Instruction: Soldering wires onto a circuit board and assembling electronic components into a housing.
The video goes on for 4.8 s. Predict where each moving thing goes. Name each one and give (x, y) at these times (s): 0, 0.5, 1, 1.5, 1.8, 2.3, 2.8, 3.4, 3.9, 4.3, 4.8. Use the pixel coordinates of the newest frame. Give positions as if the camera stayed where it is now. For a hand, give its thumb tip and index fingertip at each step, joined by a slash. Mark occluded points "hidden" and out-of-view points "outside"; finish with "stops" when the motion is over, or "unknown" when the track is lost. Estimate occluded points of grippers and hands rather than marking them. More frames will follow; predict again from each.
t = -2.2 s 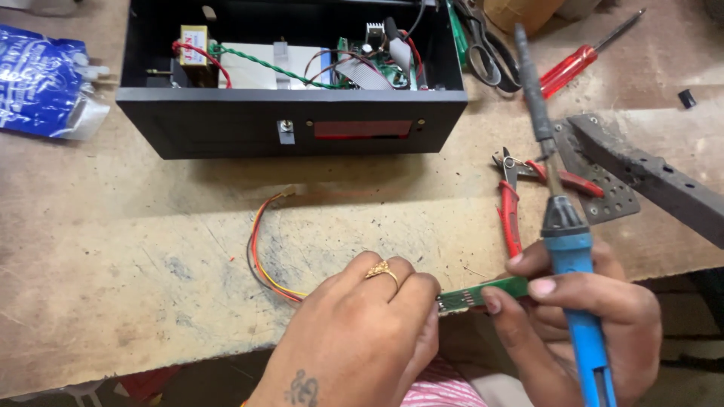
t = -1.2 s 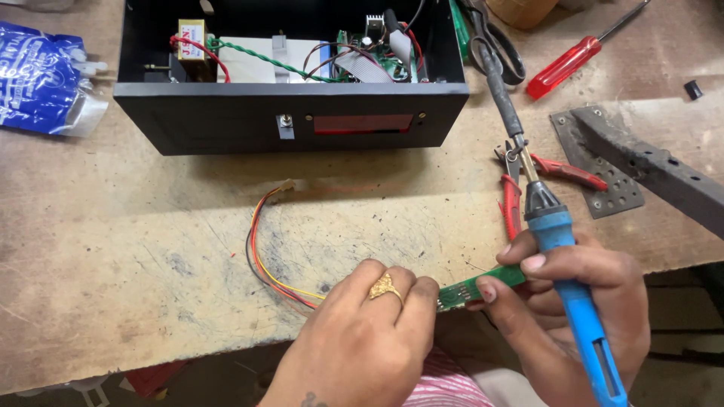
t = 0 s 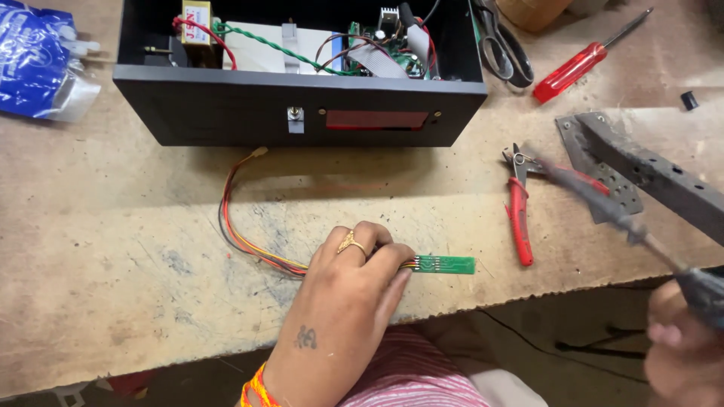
blue-handled soldering iron: (684, 277) (602, 337) (594, 344) (591, 338) (591, 338) (628, 342) (660, 345) (602, 380) (585, 367) (582, 367) (594, 357)
narrow green circuit board with wires: (437, 265) (450, 262) (450, 268) (450, 265) (448, 266) (453, 265) (452, 279) (455, 288) (450, 279) stops
left hand: (408, 276)/(408, 256) (406, 295)/(413, 262) (407, 303)/(414, 265) (402, 306)/(417, 263) (404, 307)/(418, 263) (406, 308)/(421, 263) (407, 308)/(419, 272) (410, 319)/(420, 285) (407, 315)/(418, 277) (411, 310)/(419, 276) (411, 309)/(418, 274)
right hand: outside/(704, 313) (706, 364)/(707, 327) (634, 386)/(630, 349) (634, 382)/(622, 341) (633, 384)/(627, 345) unknown

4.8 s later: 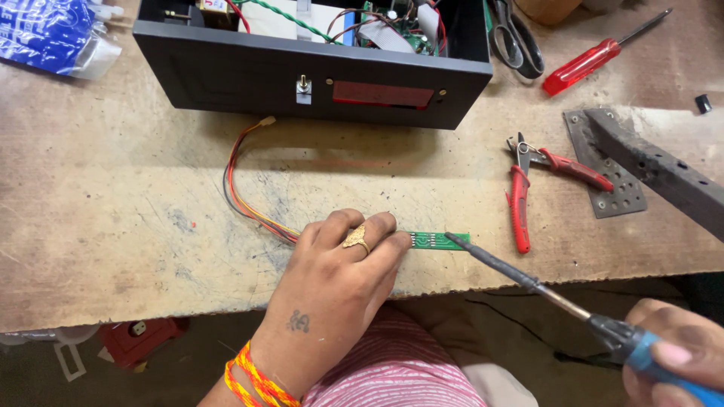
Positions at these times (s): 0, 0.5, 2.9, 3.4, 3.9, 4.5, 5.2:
blue-handled soldering iron: (568, 327) (581, 326) hidden (693, 305) outside outside outside
narrow green circuit board with wires: (433, 241) (438, 238) (434, 236) (437, 244) (436, 260) (447, 282) (516, 390)
left hand: (394, 269)/(402, 236) (396, 268)/(407, 234) (395, 268)/(405, 234) (396, 274)/(405, 242) (393, 285)/(400, 259) (429, 294)/(422, 269) outside

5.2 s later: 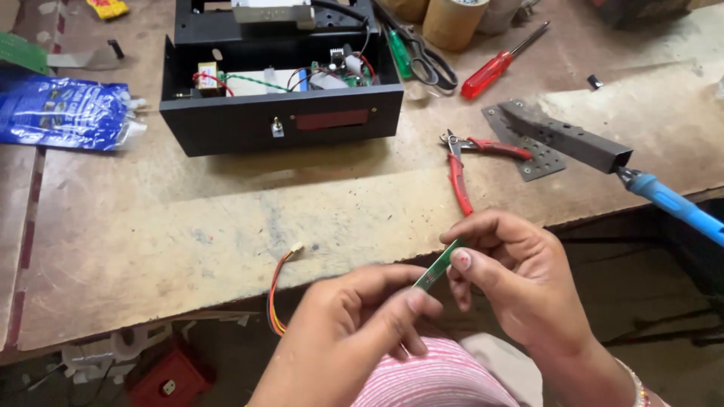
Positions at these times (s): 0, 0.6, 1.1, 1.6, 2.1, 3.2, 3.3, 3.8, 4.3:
narrow green circuit board with wires: (436, 269) (416, 285) (421, 287) (413, 280) (404, 263) (409, 253) (407, 255) (409, 257) (382, 236)
left hand: (412, 296)/(432, 280) (392, 310)/(434, 292) (393, 308)/(434, 288) (393, 308)/(419, 273) (386, 300)/(406, 268) (395, 291)/(399, 248) (398, 296)/(394, 252) (403, 302)/(398, 258) (360, 262)/(383, 238)
right hand: (464, 255)/(451, 234) (447, 256)/(430, 230) (453, 261)/(434, 232) (442, 266)/(432, 233) (412, 292)/(416, 271) (416, 273)/(408, 218) (415, 273)/(405, 224) (413, 270)/(409, 240) (452, 226)/(433, 218)

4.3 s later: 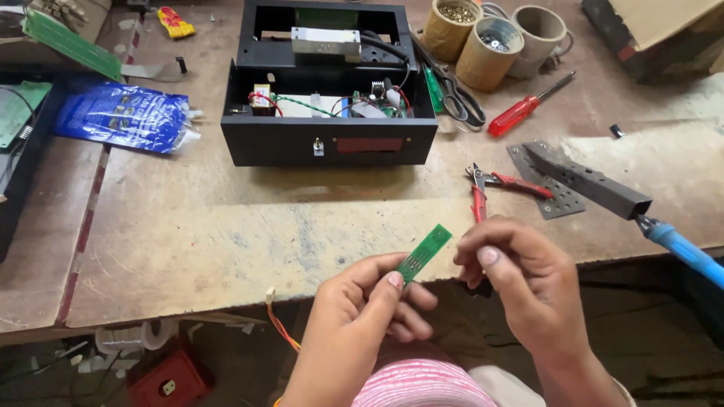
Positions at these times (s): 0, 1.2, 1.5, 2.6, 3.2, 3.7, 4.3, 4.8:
blue-handled soldering iron: (663, 234) (663, 234) (663, 234) (640, 316) (553, 324) (523, 324) (512, 318) (515, 312)
narrow green circuit board with wires: (419, 258) (445, 260) (434, 249) (396, 241) (386, 242) stops
left hand: (397, 280)/(419, 259) (428, 270)/(455, 253) (424, 267)/(456, 245) (384, 243)/(375, 243) (377, 247)/(378, 235) (373, 248)/(366, 253) (380, 251)/(370, 259) (369, 247)/(362, 252)
right hand: (486, 255)/(469, 246) (529, 269)/(524, 248) (662, 254)/(687, 233) (639, 353)/(642, 316) (554, 333)/(582, 326) (532, 336)/(552, 322) (522, 329)/(547, 318) (535, 327)/(552, 310)

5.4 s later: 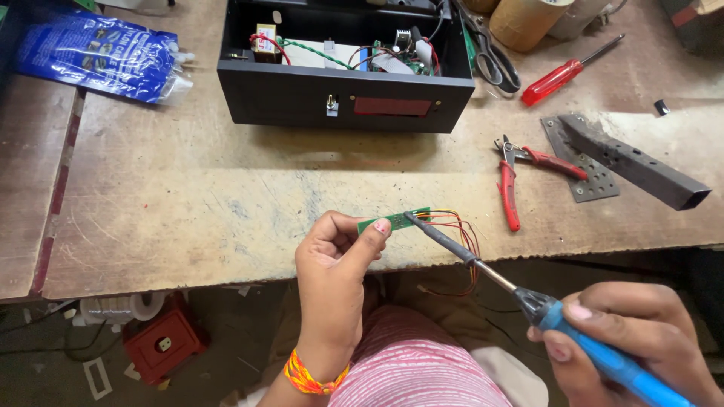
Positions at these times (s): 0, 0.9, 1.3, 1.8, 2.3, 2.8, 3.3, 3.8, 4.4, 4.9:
blue-handled soldering iron: (547, 313) (527, 320) (519, 327) (515, 329) (510, 330) (515, 332) stops
right hand: (547, 325)/(577, 311) (523, 333)/(559, 326) (514, 341)/(548, 331) (511, 341)/(544, 331) (504, 347)/(534, 332) (510, 350)/(539, 335) (511, 352)/(543, 337) (510, 352)/(539, 337) (508, 356)/(538, 342) (512, 351)/(542, 338)

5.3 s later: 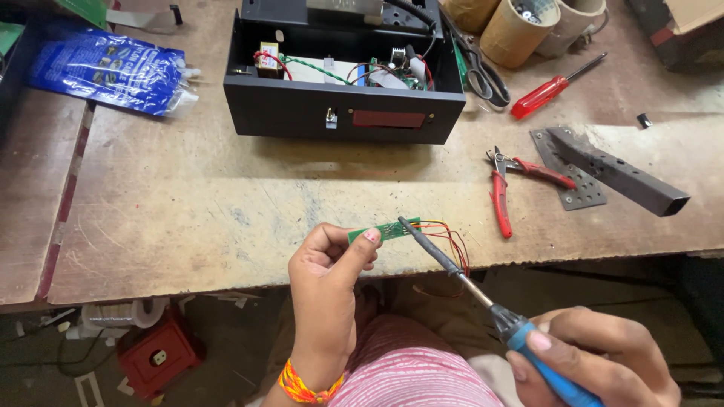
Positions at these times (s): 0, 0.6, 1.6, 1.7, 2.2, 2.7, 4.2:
blue-handled soldering iron: (515, 330) (573, 264) (701, 236) (691, 230) (698, 223) stops
narrow green circuit board with wires: (386, 231) (386, 219) (471, 168) (488, 181) (518, 197) (505, 202) (399, 201)
left hand: (371, 235)/(365, 241) (372, 221)/(365, 226) (453, 139)/(454, 124) (470, 148)/(470, 137) (501, 168)/(494, 155) (483, 164)/(486, 151) (405, 192)/(406, 191)
right hand: (504, 344)/(534, 333) (550, 270)/(586, 269) (711, 242)/outside (676, 239)/(698, 235) (572, 249)/(604, 218) (510, 248)/(551, 209) (426, 213)/(428, 196)

